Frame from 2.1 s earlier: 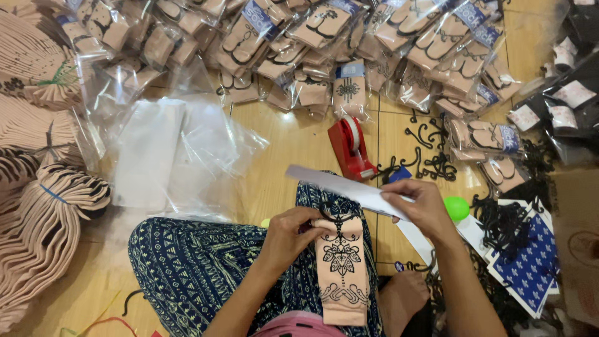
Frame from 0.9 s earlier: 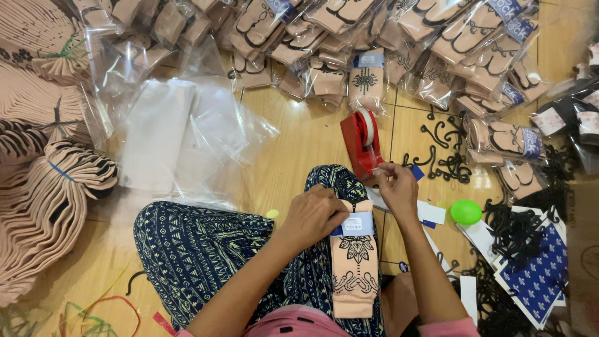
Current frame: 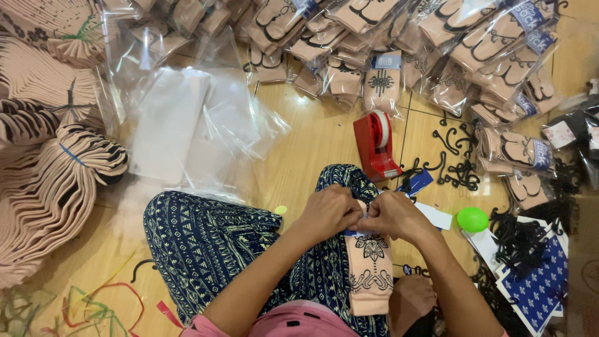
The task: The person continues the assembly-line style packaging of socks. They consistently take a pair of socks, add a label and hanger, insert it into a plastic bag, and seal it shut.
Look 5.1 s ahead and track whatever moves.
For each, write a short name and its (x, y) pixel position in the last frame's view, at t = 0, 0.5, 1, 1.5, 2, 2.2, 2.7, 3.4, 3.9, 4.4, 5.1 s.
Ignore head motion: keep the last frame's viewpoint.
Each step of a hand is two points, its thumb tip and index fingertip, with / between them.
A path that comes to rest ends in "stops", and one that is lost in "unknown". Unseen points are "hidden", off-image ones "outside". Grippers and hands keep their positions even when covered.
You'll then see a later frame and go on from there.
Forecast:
beige sock pair with mandala print: (369, 260) (369, 267) (371, 244) (367, 243) (399, 286) (398, 283) (404, 289) (357, 246) (353, 226) (339, 212) (369, 269)
blue paper sock label: (363, 229) (359, 224) (366, 214) (363, 214) (387, 263) (381, 255) (388, 261) (347, 214) (342, 195) (307, 193) (361, 254)
clear plastic bag: hidden (225, 145) (379, 249) (332, 214) (311, 219) (308, 220) (306, 218) (321, 190) (340, 190) (332, 209) (369, 269)
black plastic sock hanger: hidden hidden (376, 172) (370, 173) (367, 221) (362, 215) (350, 200) (336, 182) (335, 163) (290, 177) hidden
left hand: (359, 215)/(354, 215) (239, 191)/(221, 161) (340, 254)/(340, 264) (334, 247)/(321, 228) (291, 216)/(292, 230) (298, 223)/(300, 238) (295, 217)/(307, 236) (333, 207)/(293, 169) (366, 248)/(362, 239) (354, 242)/(344, 239) (354, 212)/(348, 201)
right hand: (361, 225)/(373, 228) (340, 235)/(369, 214) (376, 230)/(372, 224) (378, 234)/(367, 214) (405, 260)/(404, 214) (398, 253)/(388, 217) (404, 256)/(395, 208) (356, 244)/(357, 249) (367, 240)/(382, 203) (364, 241)/(375, 201) (359, 201)/(365, 212)

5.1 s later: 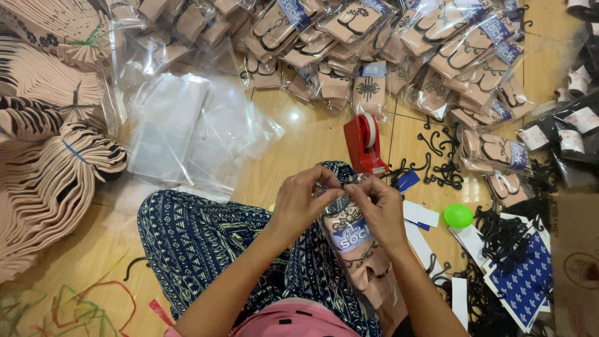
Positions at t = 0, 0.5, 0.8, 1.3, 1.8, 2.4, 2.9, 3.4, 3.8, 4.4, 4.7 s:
beige sock pair with mandala print: (358, 248) (344, 248) (330, 206) (305, 203) (343, 237) (326, 187) (339, 187) (354, 203) (359, 203) (478, 42) (452, 41)
blue paper sock label: (350, 235) (344, 249) (317, 196) (280, 188) (321, 269) (327, 148) (351, 150) (372, 166) (366, 167) outside (452, 6)
clear plastic bag: (358, 248) (346, 248) (330, 206) (309, 205) (343, 237) (326, 187) (339, 188) (354, 205) (359, 205) (478, 42) (452, 41)
black plastic sock hanger: hidden hidden hidden (246, 170) (281, 152) (324, 130) hidden hidden hidden hidden hidden
sock bundle tied with blue string: (50, 198) (50, 198) (50, 198) (50, 198) (50, 198) (50, 198) (50, 198) (50, 198) (50, 198) (26, 208) (51, 187)
left hand: (343, 194)/(337, 184) (343, 218)/(334, 207) (289, 166)/(287, 164) (250, 164)/(250, 165) (354, 235)/(342, 211) (320, 216)/(324, 216) (325, 197)/(322, 212) (340, 205)/(332, 217) (327, 194)/(334, 209) (88, 215)/(42, 188) (30, 194)/(18, 193)
right hand: (348, 186)/(353, 197) (342, 193)/(350, 215) (370, 193)/(363, 187) (360, 203)/(362, 209) (449, 186)/(389, 196) (363, 226)/(361, 225) (376, 171)/(378, 175) (360, 210)/(364, 206) (363, 203)/(364, 182) (473, 75)/(478, 77) (339, 133)/(358, 97)

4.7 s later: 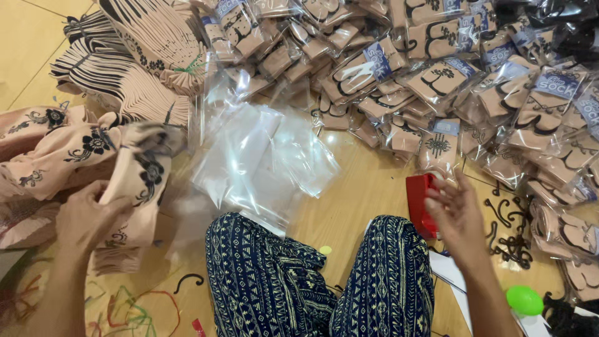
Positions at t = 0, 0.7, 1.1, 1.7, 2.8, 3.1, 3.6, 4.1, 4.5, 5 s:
sock bundle tied with blue string: (136, 192) (353, 229) (326, 248) (328, 242) (118, 160) (187, 172) stops
stack of flower-and-swirl print socks: (157, 37) (157, 37) (157, 37) (157, 37) (157, 37) (139, 36) (311, 173) (333, 249) (336, 263) (332, 270)
green tie string: (189, 67) (189, 67) (189, 67) (189, 67) (189, 67) (217, 99) (302, 197) hidden hidden hidden
green tie string: hidden hidden hidden hidden hidden outside (207, 82) (313, 188) (367, 201) (361, 213)
left hand: (129, 204)/(118, 200) (378, 261)/(339, 190) (322, 240)/(334, 223) (323, 218)/(338, 221) (145, 101)/(105, 76) (193, 91)/(188, 77) (292, 219)/(287, 213) (350, 228)/(294, 170) (339, 243)/(345, 223) (320, 259)/(336, 244)
right hand: (428, 203)/(452, 170) (366, 247)/(386, 190) (376, 220)/(378, 224) (396, 206)/(401, 215) (358, 209)/(361, 201) (354, 204)/(356, 197) (362, 191)/(344, 189) (323, 295)/(347, 247) (394, 220)/(390, 210) (374, 214)/(375, 210)

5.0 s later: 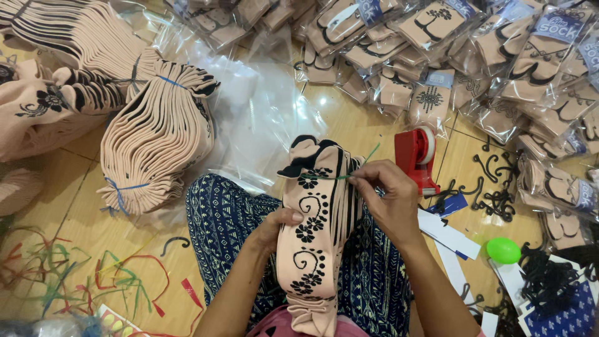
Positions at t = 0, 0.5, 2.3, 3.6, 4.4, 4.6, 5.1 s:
stack of flower-and-swirl print socks: (315, 234) (297, 221) (261, 189) (319, 299) (346, 190) (338, 196) (334, 203)
left hand: (301, 224)/(318, 209) (291, 198)/(296, 186) (245, 169)/(192, 169) (297, 258)/(324, 231) (347, 228)/(325, 166) (338, 215)/(318, 176) (326, 272)/(333, 227)
right hand: (354, 175)/(355, 171) (552, 147)/(547, 156) unknown

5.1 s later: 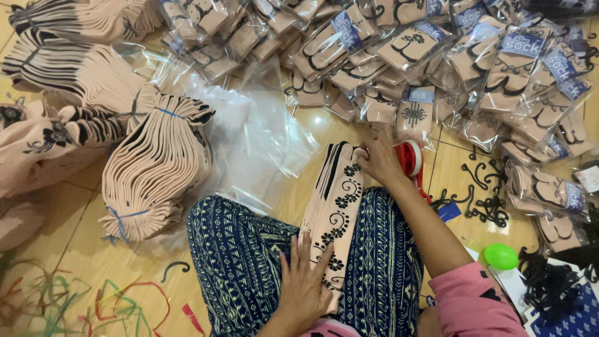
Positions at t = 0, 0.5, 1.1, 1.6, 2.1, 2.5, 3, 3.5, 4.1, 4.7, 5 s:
stack of flower-and-swirl print socks: (332, 220) (325, 231) (325, 214) stops
beige sock pair with flower print: hidden (346, 233) (380, 281) (384, 277) (379, 274) (389, 291) (387, 280) (392, 310) (392, 299) stops
black plastic sock hanger: hidden hidden hidden hidden hidden (391, 250) (376, 257) (362, 263) hidden hidden hidden
blue paper sock label: hidden hidden hidden hidden hidden hidden hidden (409, 233) (430, 209) (421, 270) (395, 275)
left hand: (328, 289)/(332, 243) (332, 262)/(302, 223) (382, 268)/(374, 237) (388, 260)/(394, 255) (376, 241)/(374, 248) (388, 253)/(381, 265) (391, 284)/(376, 240) (376, 290)/(380, 250) (381, 256)/(376, 240) (365, 267)/(368, 248) (389, 262)/(386, 258)
right hand: (364, 157)/(362, 146) (376, 197)/(374, 185) (397, 227)/(416, 239) (431, 212)/(437, 200) (466, 206)/(472, 205) (402, 234)/(397, 228) (406, 270)/(410, 234) (403, 242)/(414, 223) (449, 226)/(453, 227) (424, 269)/(420, 254) (413, 267)/(408, 264)

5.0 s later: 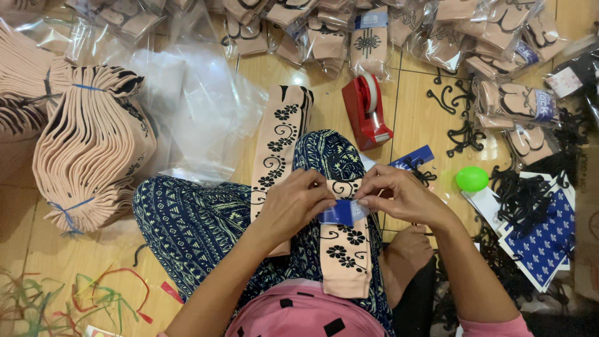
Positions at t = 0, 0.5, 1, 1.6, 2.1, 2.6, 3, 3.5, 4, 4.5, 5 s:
beige sock pair with flower print: (344, 237) (348, 231) (349, 231) (351, 224) (363, 211) (366, 228) (344, 231) (348, 225) (315, 204) (324, 189) (343, 202)
black plastic sock hanger: hidden hidden hidden hidden hidden (367, 153) (326, 157) (318, 143) (309, 128) (315, 109) (353, 122)
blue paper sock label: (343, 213) (348, 201) (348, 203) (346, 200) (363, 193) (365, 206) (339, 208) (344, 199) (312, 177) (321, 167) (341, 178)
clear plastic bag: hidden hidden hidden hidden (205, 107) (201, 104) (206, 139) (199, 196) (273, 209) (238, 199) (244, 179)
left hand: (333, 200)/(332, 198) (339, 190)/(335, 191) (339, 189)/(331, 194) (318, 172)/(317, 163) (201, 152)/(192, 114) (210, 135)/(200, 146) (200, 177)/(204, 177) (157, 178)/(166, 161) (231, 206)/(246, 209) (271, 211)/(293, 205) (312, 206)/(308, 190)
right hand: (361, 202)/(356, 199) (371, 150)/(374, 140) (380, 153)/(379, 156) (366, 201)/(381, 200) (356, 201)/(367, 185) (372, 209)/(370, 190) (346, 210)/(345, 185) (353, 202)/(341, 187) (312, 179)/(307, 188) (324, 171)/(317, 172) (346, 180)/(345, 199)

